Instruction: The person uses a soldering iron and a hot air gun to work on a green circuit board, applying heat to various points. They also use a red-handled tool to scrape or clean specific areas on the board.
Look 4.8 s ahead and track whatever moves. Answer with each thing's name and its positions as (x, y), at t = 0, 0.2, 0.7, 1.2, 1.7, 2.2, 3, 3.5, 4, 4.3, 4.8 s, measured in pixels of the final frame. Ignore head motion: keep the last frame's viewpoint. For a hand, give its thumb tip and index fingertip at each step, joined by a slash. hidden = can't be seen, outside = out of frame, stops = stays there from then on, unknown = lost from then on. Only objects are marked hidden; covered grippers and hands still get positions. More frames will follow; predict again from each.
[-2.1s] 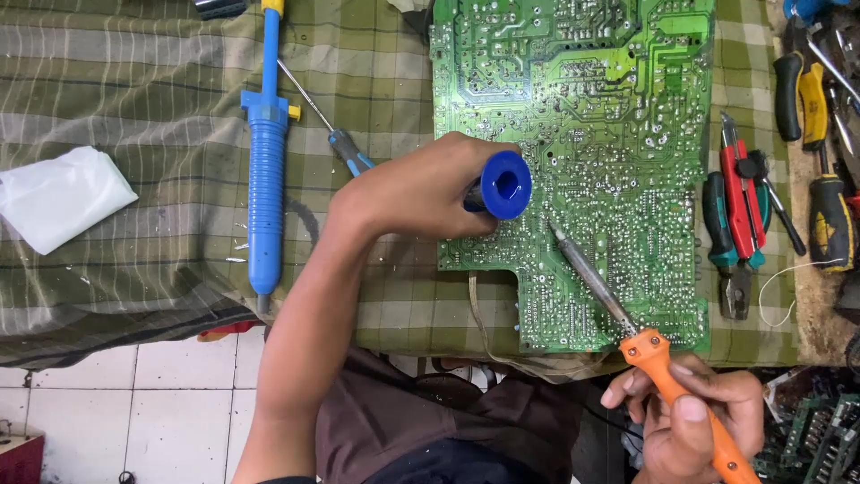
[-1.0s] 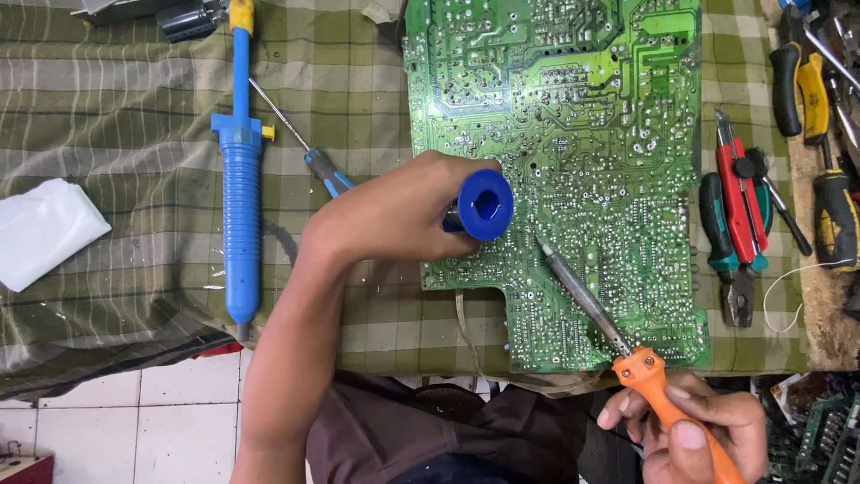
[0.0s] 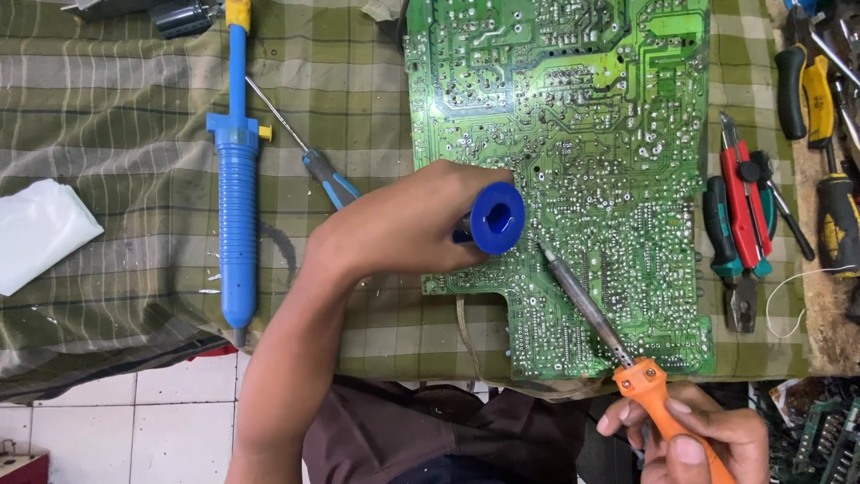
blue solder wire spool: (494, 219) (491, 219) (495, 222) (498, 224) (498, 223) (498, 226) (501, 228) stops
right hand: (684, 437)/(682, 419) (684, 431)/(683, 423) (676, 427)/(659, 423) (681, 438)/(683, 410) (683, 412)/(650, 422) (683, 444)/(689, 417) (684, 445)/(686, 415) (678, 448)/(687, 417) (677, 450)/(681, 424) (679, 452)/(680, 424) (674, 440)/(667, 423)

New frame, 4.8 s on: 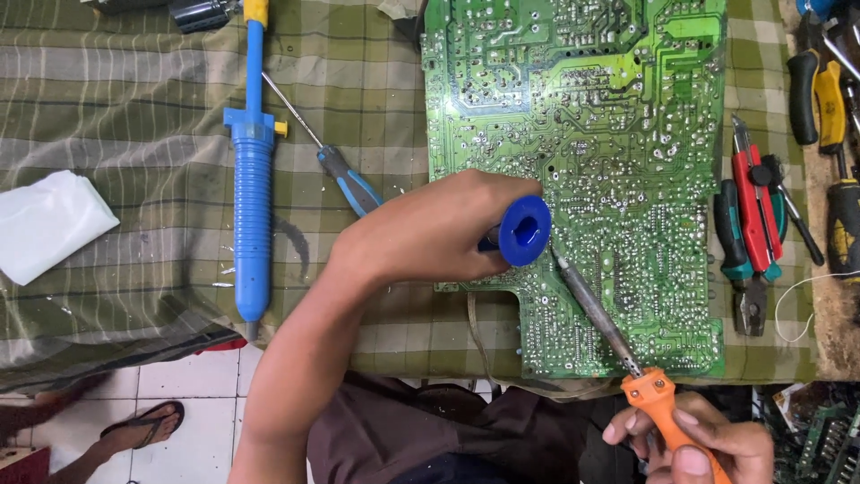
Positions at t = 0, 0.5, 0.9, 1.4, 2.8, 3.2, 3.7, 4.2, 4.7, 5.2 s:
orange-handled soldering iron: (649, 390) (646, 395) (651, 385) (650, 397) outside outside outside outside outside (716, 481)
blue solder wire spool: (520, 231) (519, 231) (509, 211) (514, 222) (361, 109) stops
blue desoldering pump: (253, 172) (253, 172) (253, 172) (253, 172) (253, 172) (250, 144) (405, 381) outside outside (544, 94)
left hand: (513, 259)/(515, 241) (512, 258)/(514, 247) (510, 248)/(512, 232) (520, 258)/(517, 252) (405, 149)/(333, 57) (288, 157)/(217, 148) (408, 451)/(384, 427) outside outside (505, 52)/(598, 76)
right hand: (685, 440)/(678, 423) (688, 451)/(685, 436) (691, 429)/(643, 417) (690, 459)/(682, 429) outside outside outside outside outside outside

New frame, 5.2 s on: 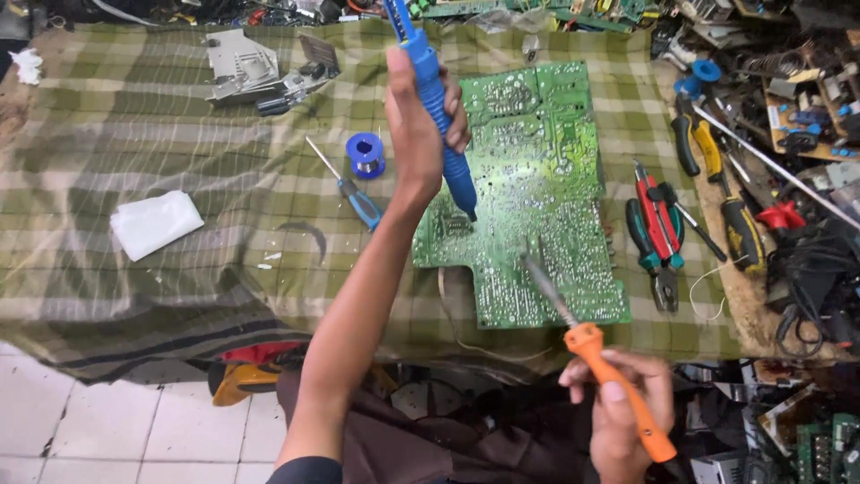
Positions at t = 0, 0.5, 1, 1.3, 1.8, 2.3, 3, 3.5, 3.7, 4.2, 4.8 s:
orange-handled soldering iron: (585, 340) (553, 299) (546, 297) (545, 299) (555, 294) (544, 303) (551, 312) (544, 302) (547, 304) (726, 324) (678, 345)
blue desoldering pump: (433, 97) (404, 96) (395, 97) (396, 97) (394, 98) (395, 101) (398, 106) (406, 109) (411, 113) (438, 176) (456, 416)
left hand: (393, 64)/(450, 86) (368, 75)/(423, 89) (356, 81)/(415, 92) (360, 82)/(418, 93) (359, 83)/(415, 96) (357, 89)/(414, 98) (361, 98)/(417, 101) (373, 109)/(427, 112) (384, 118)/(433, 125) (467, 189)/(446, 171) (476, 388)/(461, 416)
right hand: (610, 387)/(610, 360) (576, 330)/(577, 319) (568, 326)/(569, 321) (567, 323)/(567, 321) (581, 317)/(587, 321) (562, 332)/(564, 321) (564, 335)/(550, 346) (560, 330)/(559, 328) (563, 333)/(560, 329) (740, 372)/(740, 352) (725, 440)/(699, 392)

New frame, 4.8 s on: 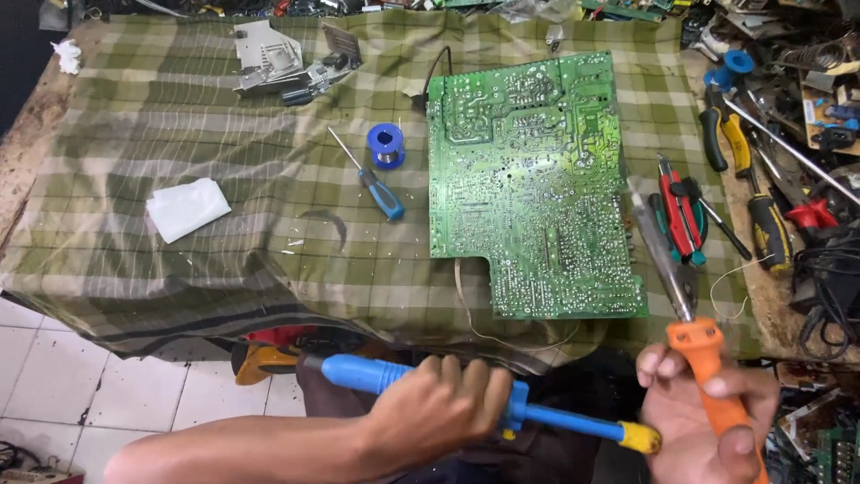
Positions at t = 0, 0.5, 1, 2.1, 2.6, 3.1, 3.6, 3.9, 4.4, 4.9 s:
orange-handled soldering iron: (695, 339) (670, 362) (644, 324) (565, 294) (572, 286) (560, 290) (552, 293) stops
blue desoldering pump: (470, 398) (493, 417) (456, 149) (430, 84) (428, 87) (428, 89) (423, 92) (420, 91) (425, 93) (427, 96)
left hand: (491, 373)/(476, 399) (536, 407)/(520, 426) (465, 126)/(472, 158) (399, 63)/(448, 77) (396, 66)/(445, 79) (399, 73)/(444, 84) (393, 74)/(439, 86) (389, 76)/(438, 87) (390, 78)/(443, 88) (393, 83)/(447, 94)
right hand: (738, 432)/(714, 386) (685, 443)/(684, 415) (660, 366)/(672, 339) (581, 318)/(582, 319) (593, 307)/(597, 310) (578, 310)/(581, 319) (562, 316)/(567, 321) (553, 318)/(559, 320) stops

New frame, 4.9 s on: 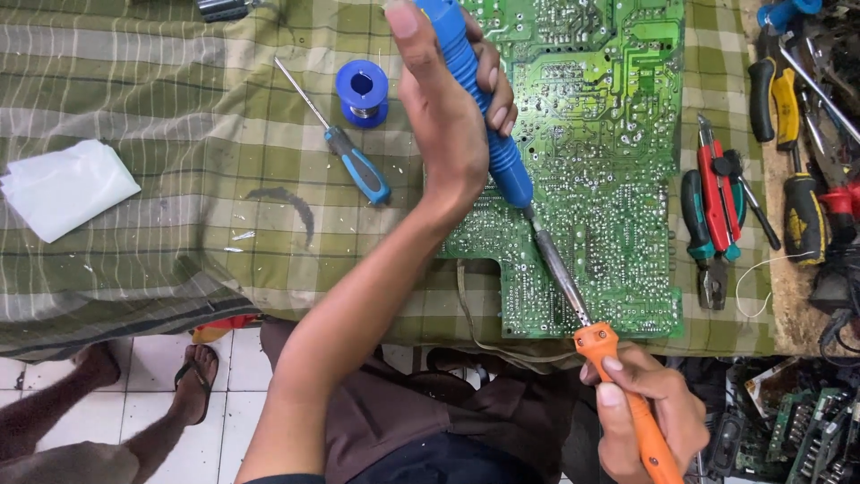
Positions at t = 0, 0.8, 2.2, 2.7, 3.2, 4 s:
orange-handled soldering iron: (597, 342) outside outside (697, 429) (709, 419) (726, 410)
blue desoldering pump: (454, 54) (529, 272) (638, 424) (560, 307) (540, 296) (476, 292)
left hand: (397, 31)/(482, 47) (528, 307)/(530, 266) (669, 460)/(653, 394) (640, 226)/(581, 268) (593, 222)/(553, 268) (487, 223)/(494, 268)
right hand: (606, 386)/(610, 379) outside outside (597, 483)/(684, 479) (591, 450)/(687, 475) (607, 438)/(705, 469)

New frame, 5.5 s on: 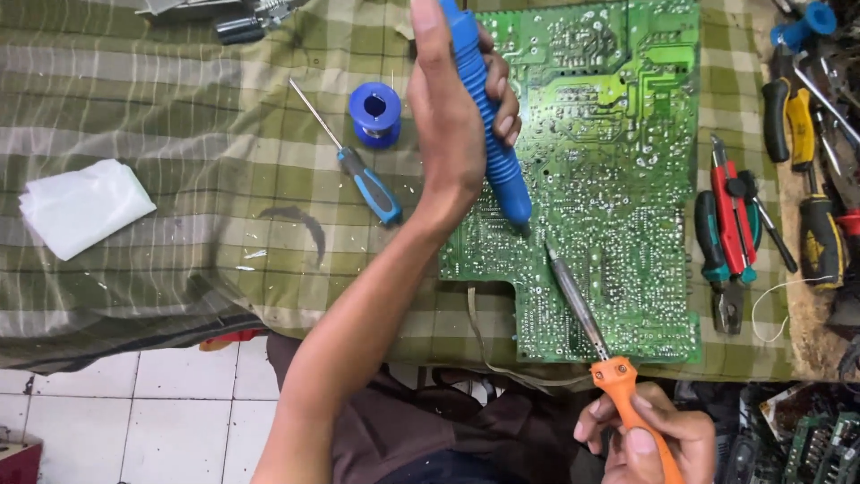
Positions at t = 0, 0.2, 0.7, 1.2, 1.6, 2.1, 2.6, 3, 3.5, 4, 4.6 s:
orange-handled soldering iron: (614, 375) (611, 376) (608, 379) (583, 381) (580, 384) (583, 382) (585, 381) (594, 385) (804, 442) outside (790, 462)
blue desoldering pump: (469, 65) (462, 68) (461, 73) (459, 80) (450, 77) (457, 87) (468, 97) (482, 114) (526, 178) outside outside
left hand: (432, 31)/(495, 56) (419, 34)/(486, 59) (423, 43)/(484, 60) (414, 48)/(482, 68) (398, 53)/(474, 66) (409, 62)/(483, 75) (410, 73)/(492, 84) (440, 100)/(499, 114) (617, 214)/(558, 176) outside outside
right hand: (641, 432)/(641, 415) (638, 425)/(633, 415) (622, 421)/(604, 415) (591, 427)/(588, 416) (589, 425)/(588, 424) (589, 422)/(588, 427) (591, 421)/(590, 424) (596, 432)/(595, 425) outside/(793, 473) outside outside

